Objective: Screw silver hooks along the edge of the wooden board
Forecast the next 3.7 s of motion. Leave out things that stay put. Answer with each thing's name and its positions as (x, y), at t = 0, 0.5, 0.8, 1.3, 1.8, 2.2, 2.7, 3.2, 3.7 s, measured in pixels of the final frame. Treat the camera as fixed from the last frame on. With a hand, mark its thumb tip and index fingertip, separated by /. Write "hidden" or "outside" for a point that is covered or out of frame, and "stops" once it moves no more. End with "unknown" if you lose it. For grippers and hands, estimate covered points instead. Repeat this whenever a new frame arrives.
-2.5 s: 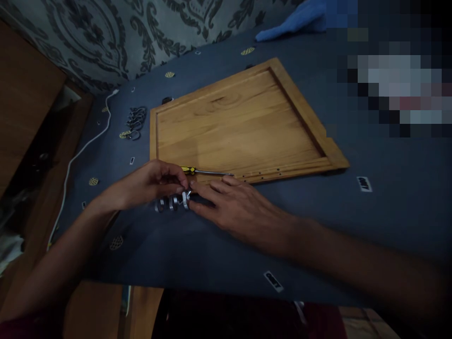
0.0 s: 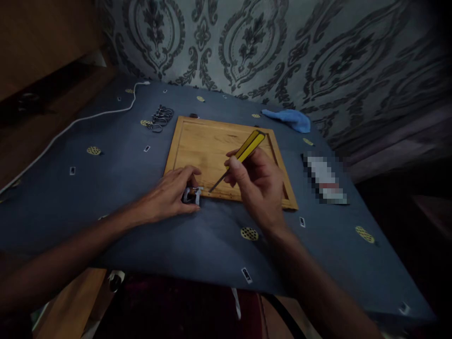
yellow and black screwdriver: (237, 161) (226, 171) (221, 172) (211, 168) (207, 163) (216, 165) (217, 164) (218, 166) (232, 161)
right hand: (229, 156)/(228, 160) (217, 170)/(216, 168) (213, 171)/(213, 170) (200, 166)/(212, 169) (197, 165)/(216, 168) (210, 166)/(217, 170) (210, 166)/(222, 170) (211, 170)/(222, 174) (220, 158)/(226, 163)

